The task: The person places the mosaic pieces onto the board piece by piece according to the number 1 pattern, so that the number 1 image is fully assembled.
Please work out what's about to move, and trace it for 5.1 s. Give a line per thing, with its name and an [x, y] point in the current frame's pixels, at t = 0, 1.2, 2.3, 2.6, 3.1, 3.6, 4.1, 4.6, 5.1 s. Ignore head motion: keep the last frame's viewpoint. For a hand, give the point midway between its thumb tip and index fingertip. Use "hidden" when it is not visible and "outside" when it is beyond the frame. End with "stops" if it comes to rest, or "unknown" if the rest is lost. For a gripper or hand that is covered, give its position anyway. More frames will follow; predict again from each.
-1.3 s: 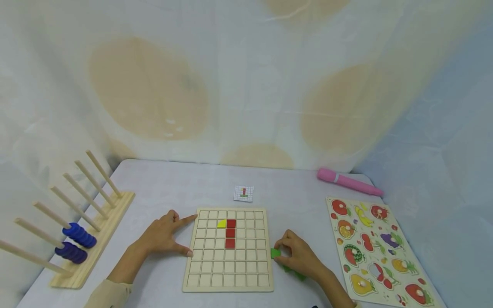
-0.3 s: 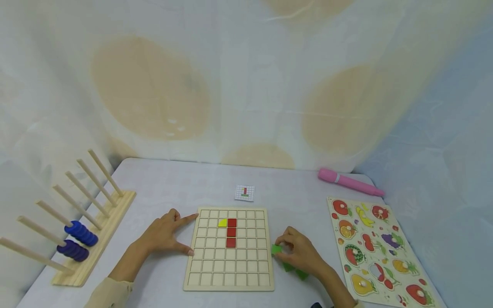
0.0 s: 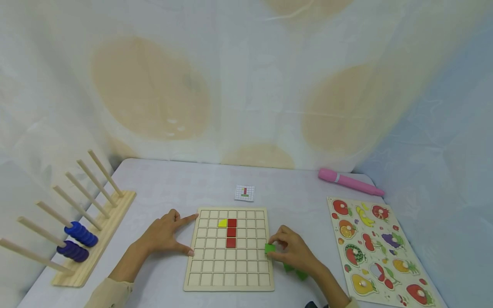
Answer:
green square mosaic tile: [270, 249] [242, 254] [221, 254] stops
right hand: [269, 250] [241, 255] [221, 255] [220, 255] [220, 255] [219, 255] [219, 254] [230, 256] [252, 253]

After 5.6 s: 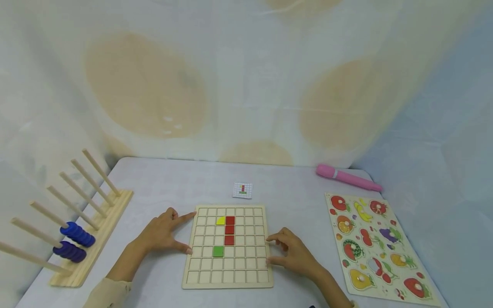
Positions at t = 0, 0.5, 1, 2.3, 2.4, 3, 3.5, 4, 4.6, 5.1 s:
green square mosaic tile: [287, 262] [287, 262] [287, 261] [280, 257] [279, 257] [269, 254] [261, 253] [255, 252] [248, 252] [240, 250]
right hand: [267, 251] [277, 256] [284, 262] [280, 259] [279, 258] [268, 256] [260, 256] [254, 255] [247, 255] [240, 253]

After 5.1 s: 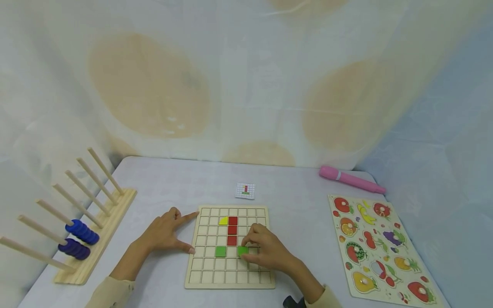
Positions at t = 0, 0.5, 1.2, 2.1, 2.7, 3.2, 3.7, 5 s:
green square mosaic tile: [243, 251] [235, 250] stops
right hand: [242, 253] [235, 251] [232, 253] [250, 256] [271, 259] [285, 264] [294, 268] [302, 268]

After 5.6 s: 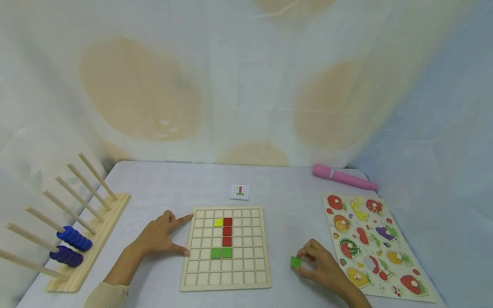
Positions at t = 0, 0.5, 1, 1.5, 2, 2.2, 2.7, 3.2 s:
green square mosaic tile: [296, 262] [286, 260] [277, 258] [266, 256] [257, 253] [253, 252] [244, 251] [240, 252]
right hand: [296, 264] [287, 262] [277, 259] [267, 257] [258, 255] [255, 254] [246, 253] [241, 253]

